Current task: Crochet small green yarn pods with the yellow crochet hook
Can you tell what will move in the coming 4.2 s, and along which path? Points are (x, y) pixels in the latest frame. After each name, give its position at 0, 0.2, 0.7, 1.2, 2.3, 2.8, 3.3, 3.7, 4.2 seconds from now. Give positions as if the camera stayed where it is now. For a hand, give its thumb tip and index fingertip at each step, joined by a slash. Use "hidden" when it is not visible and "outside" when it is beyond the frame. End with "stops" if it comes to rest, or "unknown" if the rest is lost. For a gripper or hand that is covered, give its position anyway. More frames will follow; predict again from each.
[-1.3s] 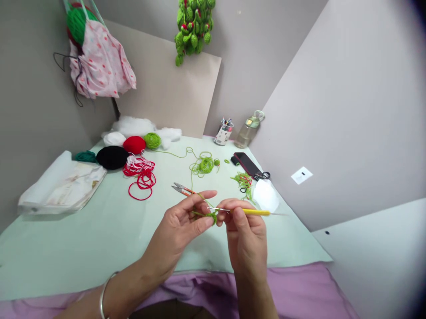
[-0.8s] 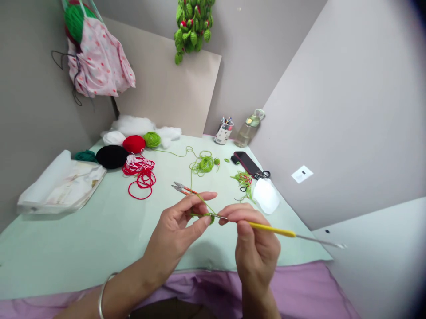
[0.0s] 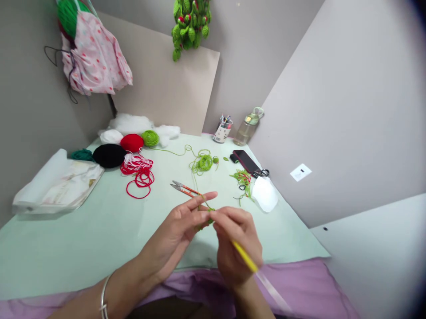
yellow crochet hook: (244, 254) (260, 220) (236, 249) (258, 216) (267, 230) (246, 236) (254, 217) (257, 209) (244, 259)
left hand: (214, 207)/(216, 192) (211, 208)/(214, 192) (215, 206)/(216, 194) (222, 214)/(218, 192) (214, 207)/(218, 193) (218, 209)/(216, 193) (219, 213)/(216, 193) (213, 209)/(216, 196) (214, 210)/(213, 194)
right hand: (220, 223)/(211, 217) (237, 212)/(227, 214) (216, 218)/(212, 211) (234, 208)/(226, 209) (238, 218)/(227, 213) (220, 214)/(213, 210) (231, 207)/(223, 207) (242, 206)/(229, 212) (216, 227)/(209, 217)

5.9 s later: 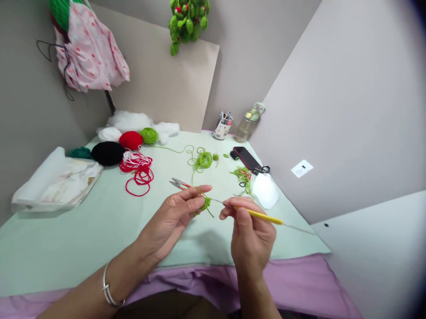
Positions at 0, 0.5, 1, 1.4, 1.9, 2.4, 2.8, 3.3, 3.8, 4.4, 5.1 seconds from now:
yellow crochet hook: (260, 216) (253, 205) (266, 229) (223, 255) (250, 222) (250, 215) (256, 206) (264, 228) (225, 253) (260, 220) (252, 212)
small green crochet pod with working yarn: (206, 204) (212, 211) (210, 211) (212, 211) (212, 211) (213, 212) (210, 212) (208, 210) (211, 211) (205, 210) (210, 212)
left hand: (212, 199)/(214, 190) (213, 206)/(213, 190) (208, 208)/(212, 190) (213, 207)/(212, 188) (216, 209)/(215, 191) (213, 207)/(213, 190) (211, 206)/(212, 190) (207, 206)/(210, 191) (214, 206)/(213, 188) (207, 203)/(210, 187) (214, 211)/(215, 194)
right hand: (234, 206)/(225, 203) (240, 201)/(228, 205) (239, 218)/(227, 213) (217, 222)/(207, 214) (221, 210)/(213, 207) (230, 206)/(221, 205) (241, 203)/(227, 206) (236, 216)/(224, 213) (216, 219)/(208, 213) (239, 211)/(228, 210) (230, 204)/(219, 204)

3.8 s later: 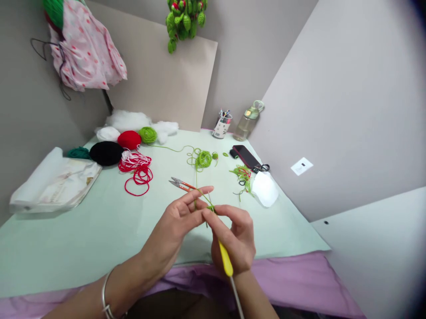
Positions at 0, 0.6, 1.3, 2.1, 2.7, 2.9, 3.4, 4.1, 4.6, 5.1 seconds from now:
yellow crochet hook: (224, 253) (260, 219) (252, 210) (260, 226) (254, 213) (254, 209) (256, 240) (251, 248) (257, 217) (245, 223)
left hand: (213, 205)/(213, 187) (207, 202)/(209, 186) (213, 210)/(215, 193) (208, 204)/(209, 191) (215, 210)/(209, 184) (214, 208)/(210, 185) (212, 207)/(211, 188) (210, 207)/(207, 207) (209, 201)/(212, 184) (216, 207)/(212, 185)
right hand: (215, 219)/(207, 212) (239, 210)/(228, 209) (230, 203)/(219, 202) (238, 215)/(227, 206) (237, 205)/(225, 204) (241, 204)/(226, 205) (235, 217)/(223, 214) (223, 226)/(215, 216) (238, 210)/(229, 208) (218, 210)/(211, 205)

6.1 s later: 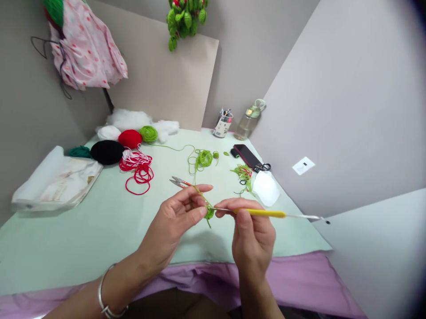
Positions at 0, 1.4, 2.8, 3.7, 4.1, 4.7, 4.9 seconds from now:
yellow crochet hook: (261, 213) (250, 214) (234, 241) (259, 211) (264, 217) (254, 212) (254, 207)
right hand: (240, 208)/(227, 207) (230, 205)/(221, 204) (217, 214)/(211, 207) (239, 208)/(226, 207) (242, 209)/(229, 208) (235, 206)/(223, 204) (240, 203)/(227, 205)

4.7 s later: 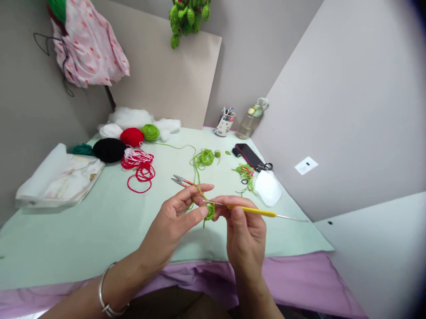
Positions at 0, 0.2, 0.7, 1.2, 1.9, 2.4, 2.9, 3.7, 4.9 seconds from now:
yellow crochet hook: (255, 211) (255, 206) (254, 203) (264, 217) (265, 230) (231, 252) (257, 229) (255, 214) (270, 220)
right hand: (235, 205)/(223, 203) (241, 202)/(228, 204) (243, 199)/(231, 203) (241, 210)/(227, 211) (234, 216)/(222, 213) (216, 222)/(206, 213) (231, 216)/(227, 210) (231, 205)/(224, 202) (246, 211)/(236, 207)

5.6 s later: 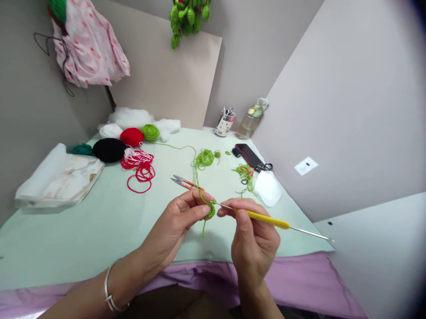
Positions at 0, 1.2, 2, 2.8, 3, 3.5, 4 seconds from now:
yellow crochet hook: (265, 219) (265, 225) (252, 218) (253, 207) (257, 207) (261, 234) (253, 229)
small green crochet pod with working yarn: (210, 211) (210, 212) (212, 214) (212, 211) (210, 212) (208, 209) (201, 205)
left hand: (215, 204)/(213, 203) (212, 205)/(207, 179) (214, 207)/(214, 187) (215, 208)/(213, 186) (212, 206)/(212, 186) (209, 204)/(210, 186) (206, 199)/(212, 188)
right hand: (239, 208)/(230, 205) (239, 217)/(228, 212) (229, 209)/(221, 206) (234, 202)/(225, 202) (240, 204)/(228, 205) (230, 219)/(221, 211) (225, 216)/(217, 209)

